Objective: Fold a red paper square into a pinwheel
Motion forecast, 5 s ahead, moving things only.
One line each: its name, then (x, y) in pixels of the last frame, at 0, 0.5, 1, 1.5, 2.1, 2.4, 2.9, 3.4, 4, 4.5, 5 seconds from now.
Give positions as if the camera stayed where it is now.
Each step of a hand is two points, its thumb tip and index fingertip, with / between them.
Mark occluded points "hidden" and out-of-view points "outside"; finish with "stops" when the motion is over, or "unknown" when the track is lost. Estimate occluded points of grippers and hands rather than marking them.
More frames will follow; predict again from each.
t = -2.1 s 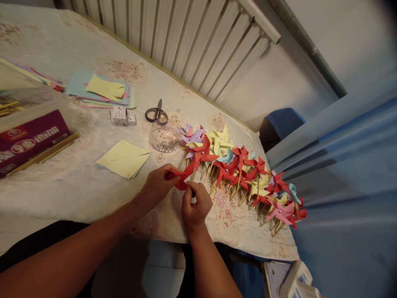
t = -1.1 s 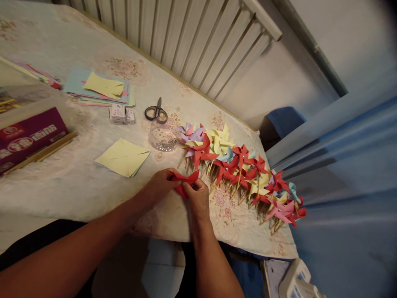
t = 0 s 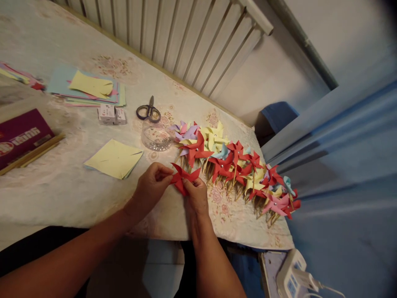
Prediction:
red paper pinwheel: (182, 177) (181, 178) (180, 180) (178, 180) (176, 179) (176, 178) (178, 178) (187, 174) (192, 171) stops
left hand: (176, 176)/(169, 174) (178, 184)/(181, 177) (178, 183)/(182, 181) (179, 176)/(178, 181) (177, 178)/(176, 180) (177, 176)/(175, 181) (171, 171)/(171, 174) (166, 172)/(164, 178) (182, 184)/(186, 174) (183, 186)/(185, 184) (183, 187)/(187, 184)
right hand: (182, 178)/(181, 175) (180, 180)/(179, 178) (179, 183)/(178, 185) (176, 181)/(176, 184) (174, 182)/(172, 185) (174, 182)/(173, 188) (177, 180)/(176, 181) (187, 176)/(186, 174) (192, 175)/(191, 175) (191, 175)/(190, 176) unknown

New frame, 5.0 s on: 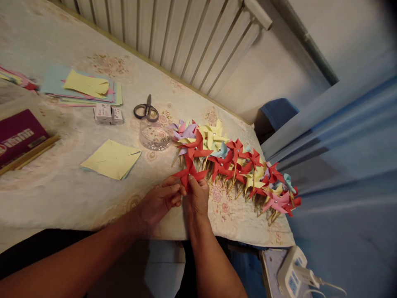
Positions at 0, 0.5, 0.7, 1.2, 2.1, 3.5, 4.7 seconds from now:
red paper pinwheel: (189, 173) (190, 172) (183, 177) (176, 182) (169, 174) (169, 176) (172, 188)
left hand: (182, 187)/(186, 184) (171, 180)/(169, 184) (174, 176)/(170, 172) (176, 183)/(175, 181) (173, 173)/(173, 170) (171, 177)/(168, 178) (174, 189)/(174, 187)

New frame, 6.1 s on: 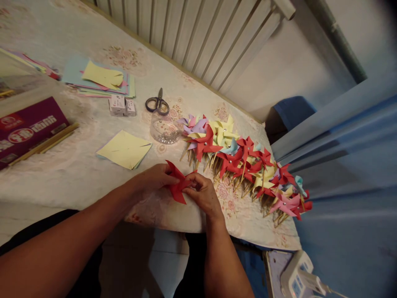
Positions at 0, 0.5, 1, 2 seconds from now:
red paper pinwheel: (179, 183) (179, 183) (178, 181) (97, 242)
right hand: (182, 188)/(184, 185) (182, 186)/(184, 187) (185, 183)/(184, 182) (213, 227)/(208, 225)

